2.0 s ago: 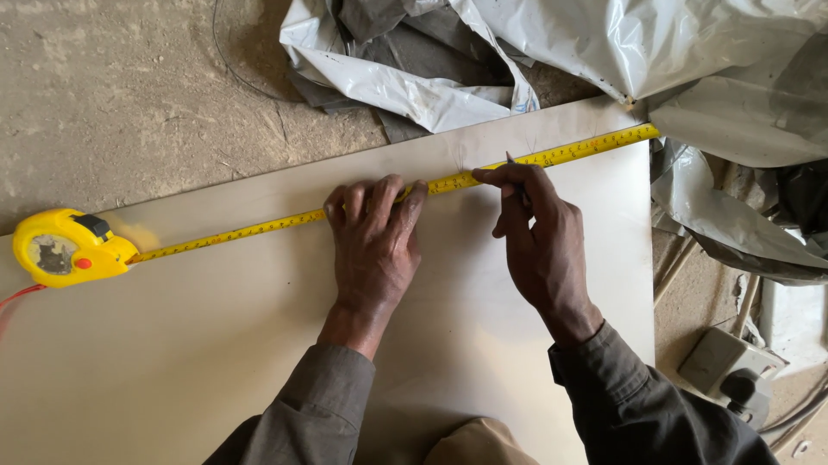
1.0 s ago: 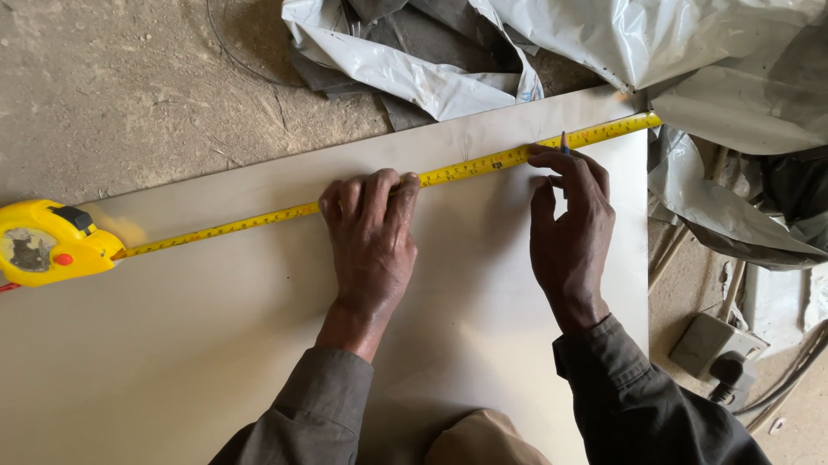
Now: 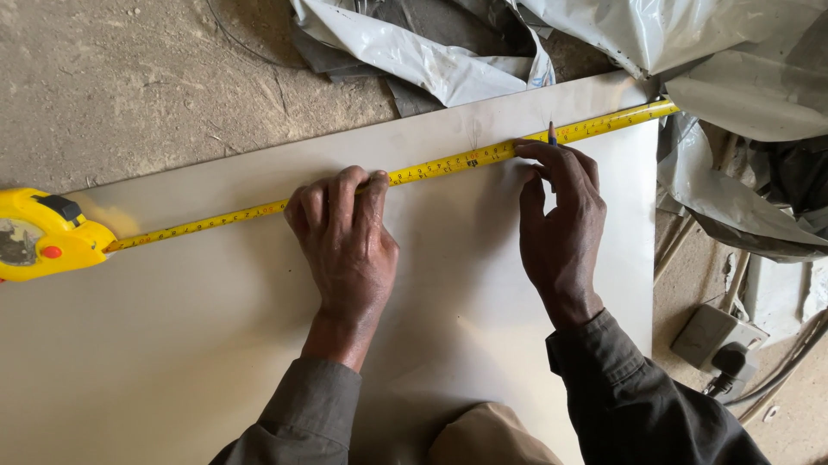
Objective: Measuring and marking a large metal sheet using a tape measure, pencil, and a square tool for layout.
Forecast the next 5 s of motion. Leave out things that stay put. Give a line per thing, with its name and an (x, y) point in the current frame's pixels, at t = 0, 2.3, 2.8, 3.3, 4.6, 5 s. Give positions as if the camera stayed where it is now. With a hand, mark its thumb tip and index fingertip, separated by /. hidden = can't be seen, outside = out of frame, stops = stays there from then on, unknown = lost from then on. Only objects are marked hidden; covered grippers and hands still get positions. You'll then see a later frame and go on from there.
yellow tape measure: (269, 209) (275, 214) (287, 207) (301, 205) (368, 186) (364, 184)
short blue pencil: (552, 136) (524, 150) (518, 148) (515, 148) (528, 130) (518, 131)
right hand: (539, 175)/(518, 152) (526, 204)/(494, 162) (521, 195)/(489, 162) (515, 197)/(486, 162) (524, 181)/(500, 148) (495, 163)/(490, 150)

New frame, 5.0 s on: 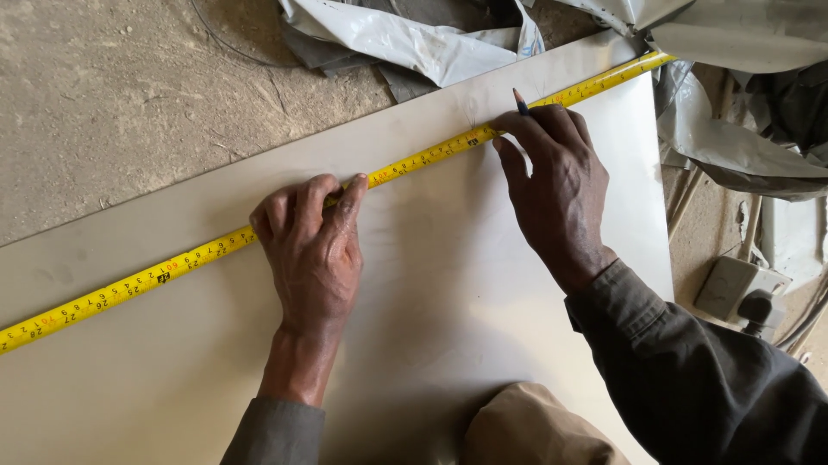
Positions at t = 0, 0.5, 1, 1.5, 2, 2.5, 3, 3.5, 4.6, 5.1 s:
yellow tape measure: (378, 177) (378, 178) (373, 179) (350, 193) (346, 193) (343, 194) (331, 200) (317, 207) (104, 306) outside
left hand: (335, 195)/(364, 182) (339, 196)/(363, 180) (344, 201)/(355, 184) (309, 216)/(316, 202) (303, 214)/(314, 201) (302, 216)/(315, 201) (288, 225)/(304, 208) (275, 230)/(285, 213) outside/(21, 333) outside

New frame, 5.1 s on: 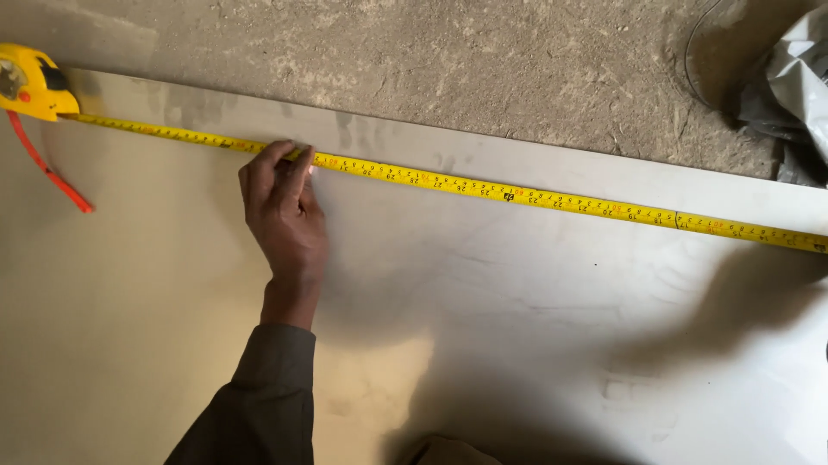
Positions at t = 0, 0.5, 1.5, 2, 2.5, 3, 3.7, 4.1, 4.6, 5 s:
yellow tape measure: (375, 171) (443, 186) (507, 197) (495, 195) (436, 182) (315, 163) (302, 158) stops
short blue pencil: hidden hidden outside outside (676, 210) (428, 168) (412, 158) (433, 153) (428, 154) (495, 206)
left hand: (302, 163)/(312, 151) (356, 183)/(387, 170) (414, 183)/(429, 178) (411, 186)/(423, 175) (405, 184)/(413, 173) (396, 195)/(401, 177) stops

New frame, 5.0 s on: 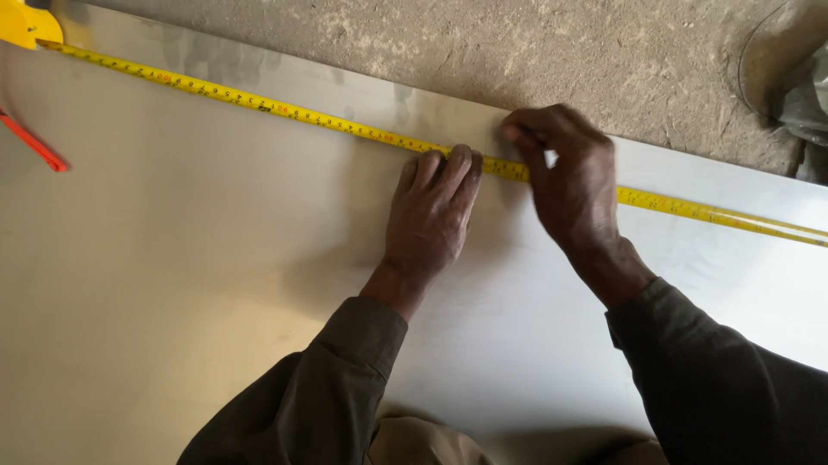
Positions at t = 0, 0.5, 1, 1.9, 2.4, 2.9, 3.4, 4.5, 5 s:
yellow tape measure: (369, 133) (384, 122) (386, 121) (449, 145) (391, 127) (385, 126) (276, 96) (272, 95) (268, 95)
short blue pencil: (578, 191) (635, 250) (637, 244) (542, 147) (540, 136) (486, 117) (426, 96) (429, 101) hidden
left hand: (463, 178)/(474, 157) (468, 166)/(479, 144) (463, 163)/(483, 145) (415, 145)/(428, 135) (355, 122)/(369, 118) (350, 135)/(364, 121) (346, 135)/(364, 125) (344, 131)/(361, 119) (346, 142)/(359, 123)
right hand: (519, 125)/(514, 120) (599, 266)/(602, 254) (605, 263)/(604, 254) (531, 175)/(511, 167) (517, 166)/(503, 162) (447, 104)/(439, 108) (401, 85)/(403, 112) (408, 87)/(400, 114) (421, 101)/(411, 81)

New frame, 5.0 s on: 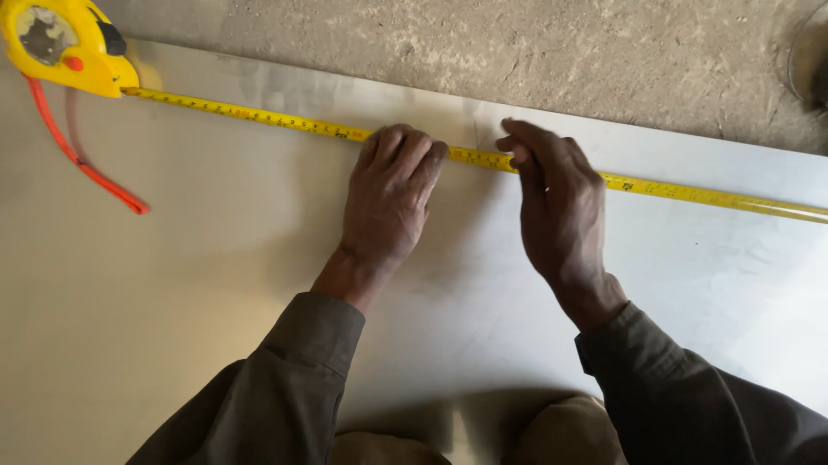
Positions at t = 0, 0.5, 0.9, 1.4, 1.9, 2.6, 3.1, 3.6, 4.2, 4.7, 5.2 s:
yellow tape measure: (356, 134) (398, 146) (377, 140) (369, 141) (305, 130) (311, 128) (308, 130) (306, 131) (294, 130) (343, 142) (322, 142)
left hand: (416, 166)/(435, 150) (378, 149)/(388, 145) (327, 137)/(339, 131) (328, 140)/(342, 130) (372, 160)/(388, 147) (379, 160)/(394, 141) (372, 160)/(390, 145) (367, 165)/(387, 146) (367, 155)/(382, 142) (291, 139)/(313, 106) (174, 124)/(191, 112)
right hand: (519, 139)/(506, 118) (493, 148)/(484, 134) (494, 148)/(483, 130) (419, 128)/(411, 129) (412, 126)/(410, 135) (415, 123)/(409, 131) (415, 113)/(410, 110) (407, 127)/(414, 134) (429, 161)/(417, 149) (430, 158)/(419, 149) (437, 160)/(421, 159)

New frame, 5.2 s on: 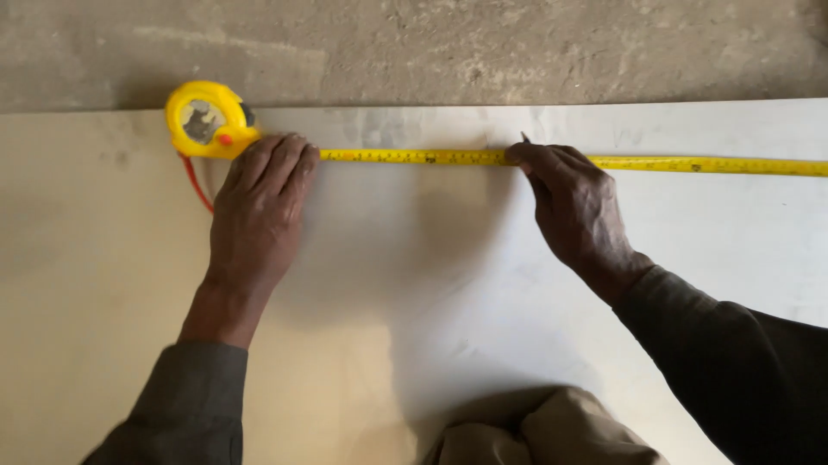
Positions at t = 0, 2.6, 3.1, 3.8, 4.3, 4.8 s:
yellow tape measure: (427, 158) (395, 155) (365, 168) (383, 161) (295, 157) (310, 149)
short blue pencil: (527, 139) hidden (583, 136) (552, 100) (552, 119) (525, 128)
left hand: (305, 163)/(317, 151) (85, 189)/(89, 155) (270, 163)/(300, 152) (348, 156)/(373, 157) (399, 148)/(413, 153) (410, 139)/(426, 142)
right hand: (527, 157)/(513, 159) (295, 159)/(274, 155) (553, 167)/(558, 152) (529, 129)/(529, 124) (538, 136)/(535, 131) (520, 144)/(507, 131)

